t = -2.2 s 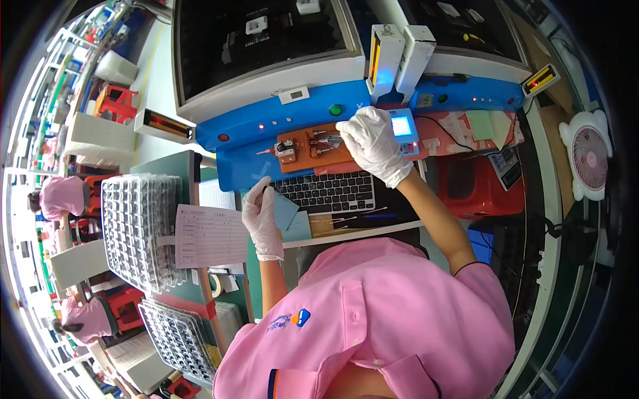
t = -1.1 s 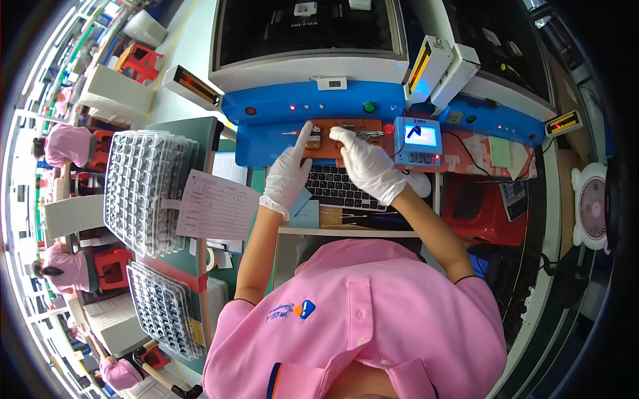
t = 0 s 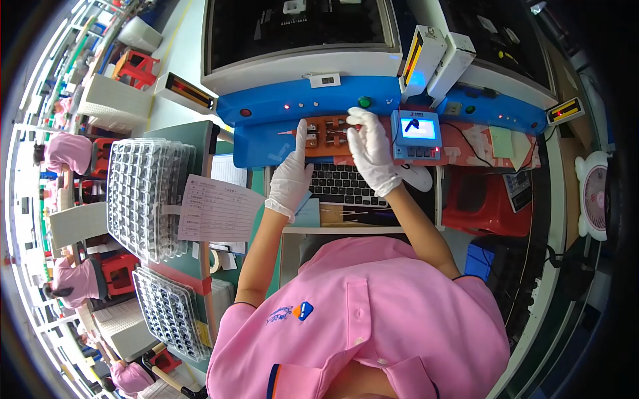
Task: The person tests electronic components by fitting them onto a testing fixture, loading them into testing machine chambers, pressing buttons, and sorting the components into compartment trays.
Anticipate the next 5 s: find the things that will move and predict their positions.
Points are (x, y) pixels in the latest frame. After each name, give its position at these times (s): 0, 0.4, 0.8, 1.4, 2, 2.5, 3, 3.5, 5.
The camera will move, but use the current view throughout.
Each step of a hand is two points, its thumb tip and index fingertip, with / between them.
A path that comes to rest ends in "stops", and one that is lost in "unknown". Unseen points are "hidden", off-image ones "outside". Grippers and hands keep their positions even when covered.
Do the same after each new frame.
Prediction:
small dark earbud: (312, 127) (312, 127) (312, 127) (295, 131) (392, 104) (414, 132) (410, 137) (406, 136) (345, 107)
red-handled toggle clamp lever: (351, 125) (343, 129) (344, 129) (385, 123) (385, 123) (385, 123) (385, 123) (385, 123) hidden
left hand: (308, 168)/(299, 122) (309, 165)/(301, 121) (306, 166)/(300, 121) (289, 144)/(285, 131) (307, 132)/(306, 118) (350, 349)/(420, 364) (334, 382)/(406, 385) (144, 160)/(141, 139) (296, 102)/(289, 105)
right hand: (350, 132)/(353, 111) (344, 136)/(342, 118) (349, 134)/(346, 119) (304, 134)/(296, 131) (394, 108)/(390, 98) (412, 137)/(410, 125) (409, 143)/(409, 130) (406, 142)/(405, 130) (340, 110)/(340, 102)

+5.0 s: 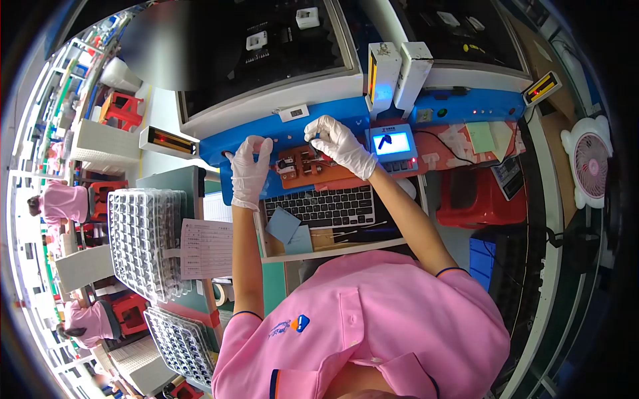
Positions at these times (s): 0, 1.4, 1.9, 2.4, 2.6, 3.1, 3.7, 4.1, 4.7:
small dark earbud: (316, 137) (446, 16) (455, 17) (455, 17) (455, 17) hidden hidden hidden hidden
left hand: (269, 140)/(264, 143) (266, 188)/(263, 179) (452, 125)/(450, 115) (445, 108)/(443, 104) (444, 107)/(447, 104) (393, 144)/(400, 133) (253, 184)/(252, 174) (253, 210)/(252, 203) (288, 164)/(279, 158)
right hand: (311, 141)/(309, 134) (447, 18)/(442, 8) (503, 99)/(527, 96) (506, 111)/(527, 109) (517, 114)/(539, 116) (474, 157)/(499, 143) (318, 170)/(306, 163) (313, 157)/(308, 152) (316, 147)/(308, 139)

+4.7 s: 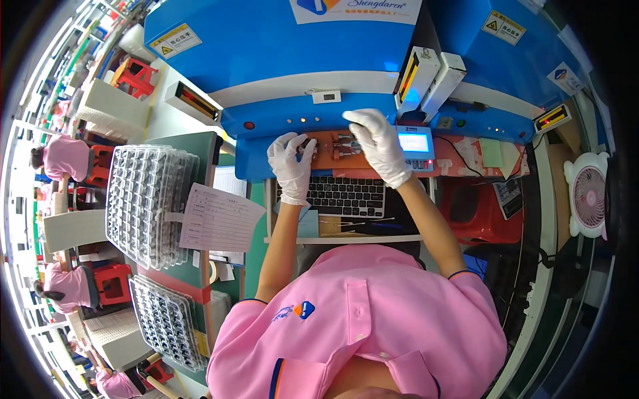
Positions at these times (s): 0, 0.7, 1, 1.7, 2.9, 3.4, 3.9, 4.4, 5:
small dark earbud: hidden hidden (332, 138) (338, 140) (295, 22) (299, 20) (299, 20) (299, 20) hidden
left hand: (313, 144)/(305, 137) (312, 144)/(312, 134) (313, 143)/(313, 135) (298, 117)/(298, 105) (295, 46)/(276, 35) (267, 62)/(268, 56) (286, 105)/(282, 101) (237, 152)/(236, 142) (159, 332)/(157, 332)
right hand: (349, 129)/(345, 119) (336, 137)/(333, 126) (342, 127)/(337, 126) (343, 126)/(346, 126) (292, 19)/(290, 16) (302, 10)/outside (359, 120)/(361, 111) (359, 128)/(346, 107) outside

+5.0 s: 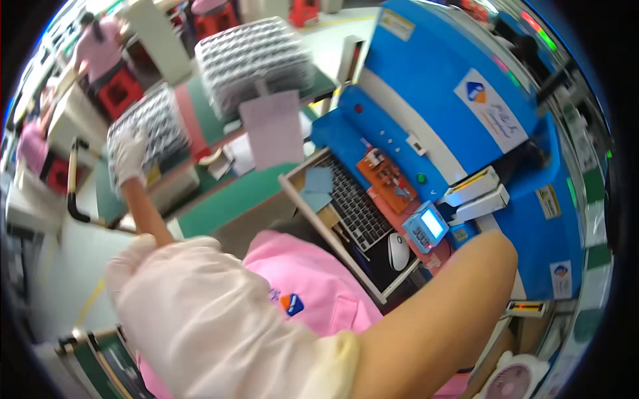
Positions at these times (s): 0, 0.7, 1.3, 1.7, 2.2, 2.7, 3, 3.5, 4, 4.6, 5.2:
small dark earbud: (376, 154) (376, 154) (376, 154) (376, 154) (370, 145) (429, 189) (425, 195) (403, 204) (330, 231) (446, 104) (466, 104)
small dark earbud: hidden hidden hidden hidden (363, 138) (379, 154) stops
left hand: (145, 127)/(139, 128) (161, 138)/(158, 138) (159, 140)/(158, 131) (280, 117)/(286, 108) (368, 143)/(369, 137) (380, 157)/(382, 150) (380, 159)/(382, 150) (377, 161)/(386, 147) (359, 177)/(372, 167) (437, 89)/(444, 82) (445, 101)/(455, 99)
right hand: (277, 347)/(221, 310) (385, 181)/(386, 162) (397, 182)/(396, 173) (420, 187)/(419, 187) (371, 153)/(369, 147) (429, 191)/(431, 182) (425, 197)/(427, 190) (388, 153)/(385, 145) (371, 225)/(364, 211) (451, 102)/(457, 95) (462, 101)/(467, 100)

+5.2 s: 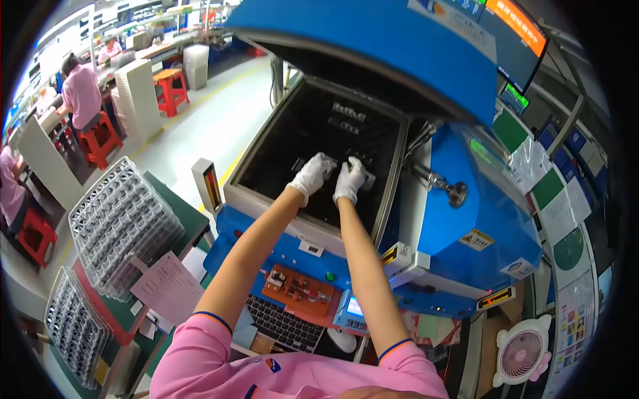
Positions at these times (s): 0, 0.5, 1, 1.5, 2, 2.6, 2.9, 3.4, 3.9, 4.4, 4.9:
small dark earbud: (327, 164) (315, 139) hidden hidden hidden hidden hidden hidden hidden hidden hidden
small dark earbud: (348, 164) (323, 168) (321, 171) (321, 171) (321, 171) hidden hidden hidden hidden hidden hidden
left hand: (326, 173)/(335, 166) (317, 141)/(316, 134) (276, 250)/(278, 245) (270, 244)/(271, 242) (107, 209)/(107, 200) (88, 206)/(82, 203) (72, 210)/(69, 214) (85, 333)/(70, 331) (71, 333)/(70, 333) (60, 332)/(60, 326) (245, 277)/(249, 270)
right hand: (343, 163)/(349, 158) (323, 171)/(325, 159) (328, 278)/(330, 273) (328, 277)/(326, 276) (319, 302)/(313, 287) (313, 298)/(315, 275) (315, 299)/(326, 273) (310, 305)/(304, 295) (306, 298)/(308, 298) (318, 300)/(325, 301) (277, 287)/(273, 281)

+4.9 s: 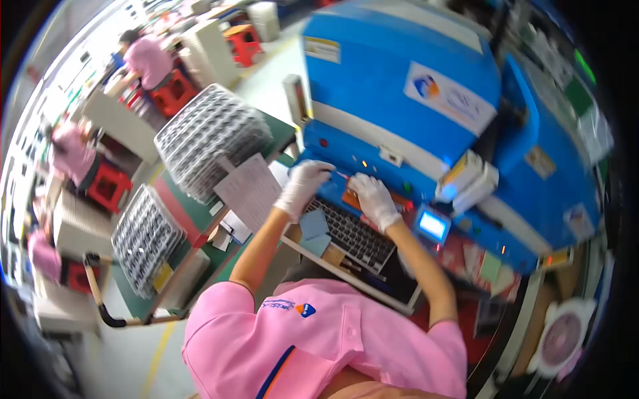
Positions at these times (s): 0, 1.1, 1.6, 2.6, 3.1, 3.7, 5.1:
small dark earbud: (350, 180) (409, 207) (400, 200) (413, 203) (415, 204) (414, 204) (423, 207)
left hand: (327, 174)/(332, 168) (357, 186)/(358, 179) (359, 186)/(362, 180) (360, 185)/(369, 180) stops
right hand: (356, 190)/(353, 184) (404, 209)/(403, 197) (396, 205)/(394, 196) (411, 206)/(412, 197) (413, 205)/(415, 197) (411, 206)/(414, 196) (425, 209)/(426, 200)

